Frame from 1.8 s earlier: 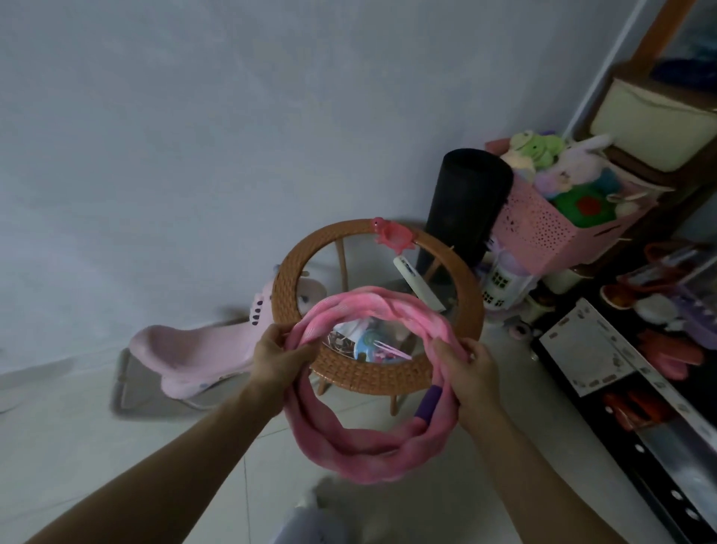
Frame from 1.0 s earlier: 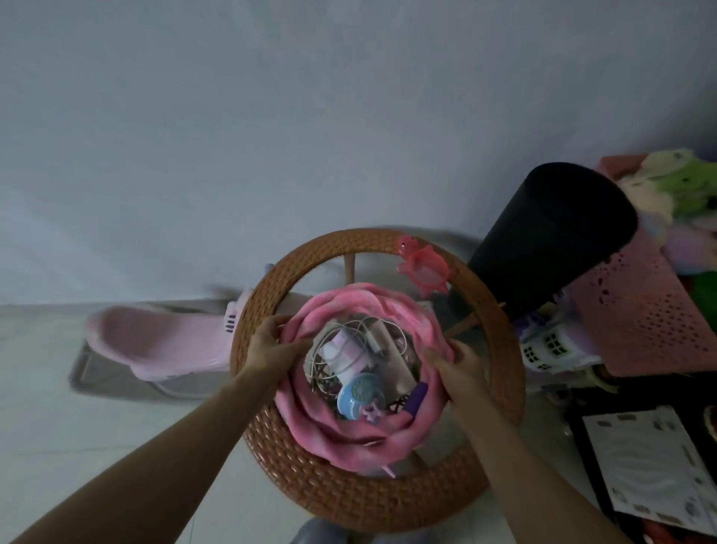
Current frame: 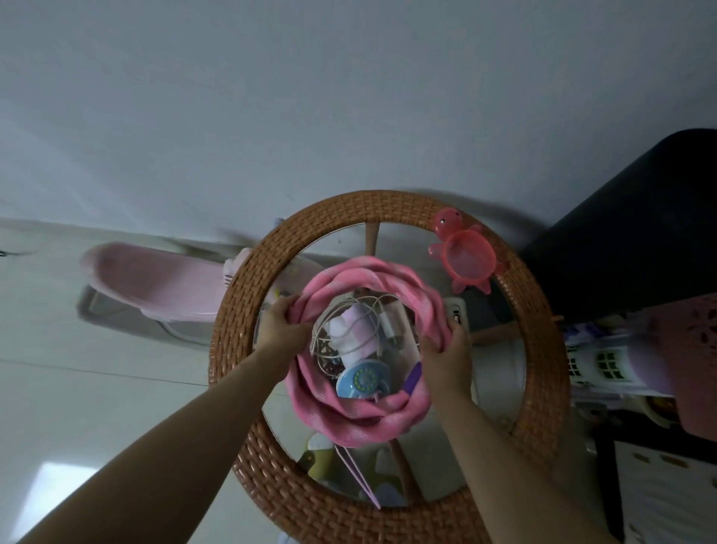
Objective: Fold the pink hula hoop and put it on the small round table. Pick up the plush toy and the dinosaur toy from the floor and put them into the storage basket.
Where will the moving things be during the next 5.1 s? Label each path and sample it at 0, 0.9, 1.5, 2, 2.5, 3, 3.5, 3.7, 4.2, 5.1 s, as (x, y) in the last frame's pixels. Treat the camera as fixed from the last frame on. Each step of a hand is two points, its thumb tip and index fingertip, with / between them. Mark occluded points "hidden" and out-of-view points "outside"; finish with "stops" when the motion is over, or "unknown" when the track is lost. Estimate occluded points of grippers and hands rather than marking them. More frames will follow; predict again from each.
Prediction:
left hand: (315, 321)/(304, 296) (291, 297)/(286, 264) (134, 459)/(122, 411) outside unknown
right hand: (427, 334)/(438, 318) (508, 324)/(512, 296) (355, 332)/(351, 322) outside outside unknown

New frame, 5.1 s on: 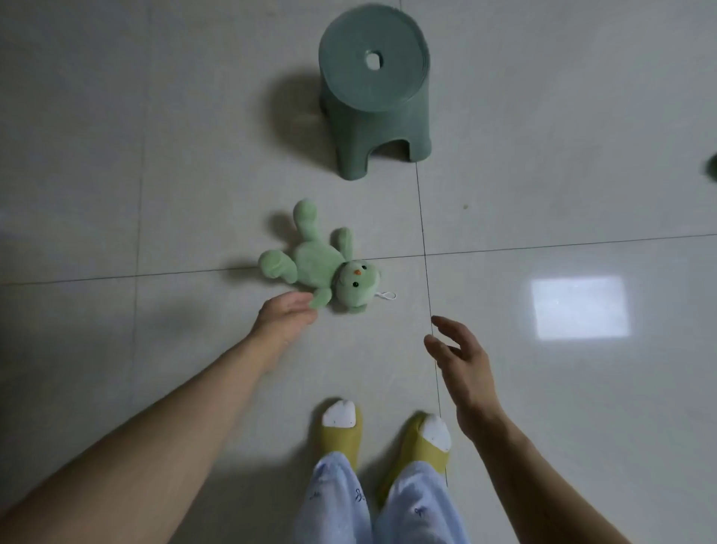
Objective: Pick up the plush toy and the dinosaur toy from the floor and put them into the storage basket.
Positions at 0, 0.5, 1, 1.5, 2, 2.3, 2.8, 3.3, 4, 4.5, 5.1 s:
pale green teddy bear: (318, 264) (317, 265) (319, 271) (426, 336) (681, 386) outside hidden outside outside outside outside
left hand: (315, 311)/(311, 295) (321, 310)/(314, 294) (322, 314)/(317, 314) (399, 342)/(398, 345) outside unknown
right hand: (426, 337)/(429, 317) (383, 327)/(384, 313) (383, 334)/(384, 322) (417, 364)/(465, 334) (635, 475)/(639, 424) unknown

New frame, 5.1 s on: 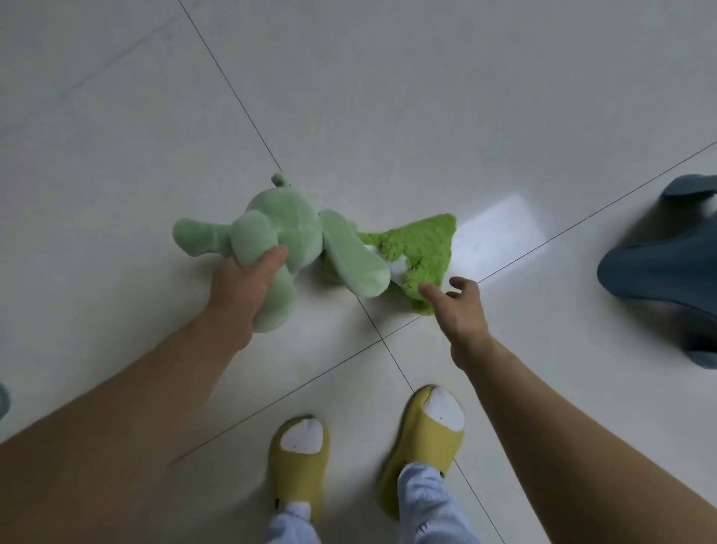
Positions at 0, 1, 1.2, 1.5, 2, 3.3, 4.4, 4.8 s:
pale green teddy bear: (280, 232) (270, 181) hidden hidden hidden hidden outside outside
fuzzy green and white plush toy: (410, 258) (525, 265) (602, 292) hidden hidden hidden outside outside
left hand: (284, 246)/(275, 248) (306, 215)/(286, 217) unknown
right hand: (420, 280)/(446, 277) (576, 347)/(576, 355) unknown

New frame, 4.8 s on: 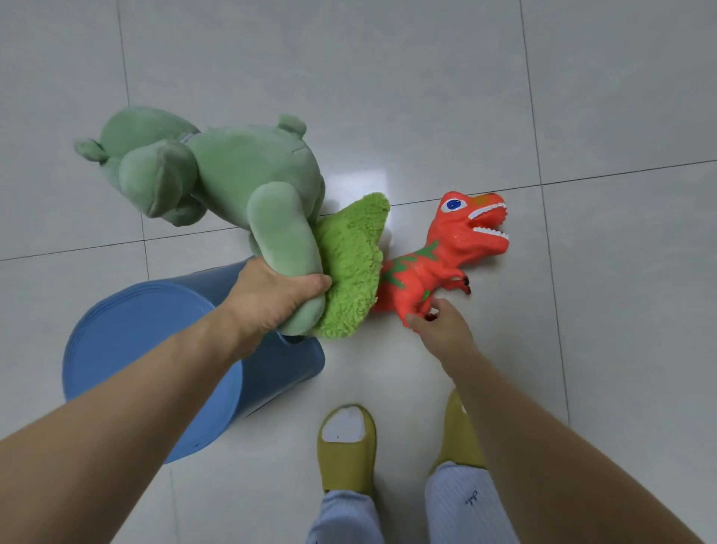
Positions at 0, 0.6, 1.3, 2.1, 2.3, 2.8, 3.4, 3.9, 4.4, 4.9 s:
pale green teddy bear: (241, 179) (170, 135) hidden hidden hidden hidden hidden hidden hidden hidden
fuzzy green and white plush toy: (350, 266) (363, 281) hidden hidden hidden hidden hidden hidden hidden hidden
red toy dinosaur: (420, 273) (480, 311) hidden hidden hidden hidden hidden hidden hidden hidden
left hand: (331, 275)/(310, 259) (323, 317)/(294, 294) unknown
right hand: (405, 315)/(415, 309) (515, 351)/(521, 348) unknown

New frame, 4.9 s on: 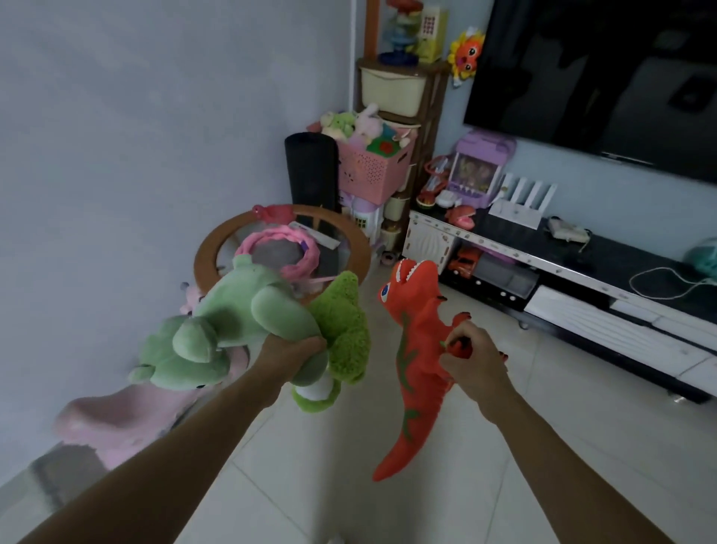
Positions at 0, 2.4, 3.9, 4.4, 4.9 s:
pale green teddy bear: (235, 312) (376, 67) (376, 101) stops
fuzzy green and white plush toy: (338, 334) (378, 120) (380, 145) (379, 156) (374, 161)
red toy dinosaur: (422, 359) (437, 97) (417, 96) (415, 102) (415, 104)
left hand: (325, 339)/(306, 327) (378, 106)/(369, 101) (370, 120)/(355, 122) (384, 151)/(378, 144) (382, 148)/(376, 143)
right hand: (441, 360)/(446, 350) (441, 99)/(443, 86) (421, 92)/(419, 87) (419, 104)/(420, 95) (420, 108)/(420, 98)

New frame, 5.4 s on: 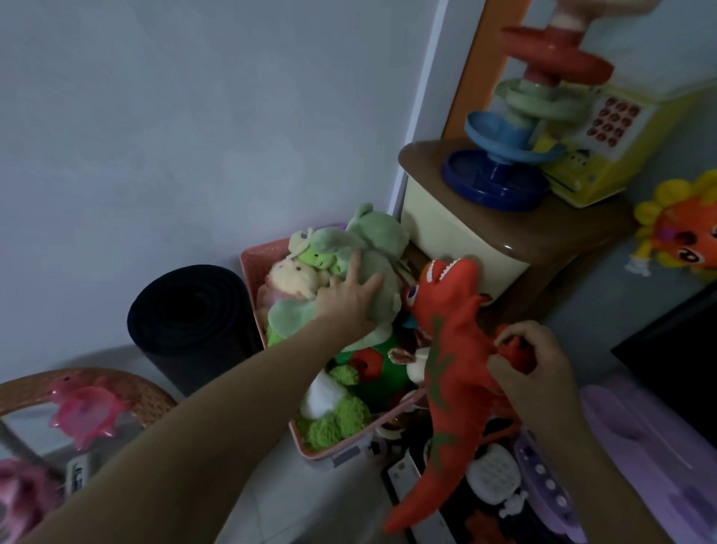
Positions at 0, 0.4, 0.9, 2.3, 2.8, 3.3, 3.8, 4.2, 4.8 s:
pale green teddy bear: (361, 286) (346, 300) (357, 321) (350, 319) stops
red toy dinosaur: (459, 370) (462, 357) (485, 362) (305, 200) (328, 243) stops
left hand: (375, 321)/(380, 271) (330, 305)/(316, 289) (365, 389)/(385, 327) (288, 238)/(288, 171) (322, 269)/(337, 219) (324, 280)/(318, 238) (364, 348)/(365, 303) (351, 334)/(348, 289) (288, 421)/(257, 387)
right hand: (486, 362)/(493, 348) (501, 343)/(504, 327) (515, 344)/(522, 330) (394, 275)/(408, 248) (405, 308)/(406, 289) (356, 317)/(378, 284) (362, 348)/(385, 308) (369, 351)/(393, 304) (405, 392)/(410, 341)

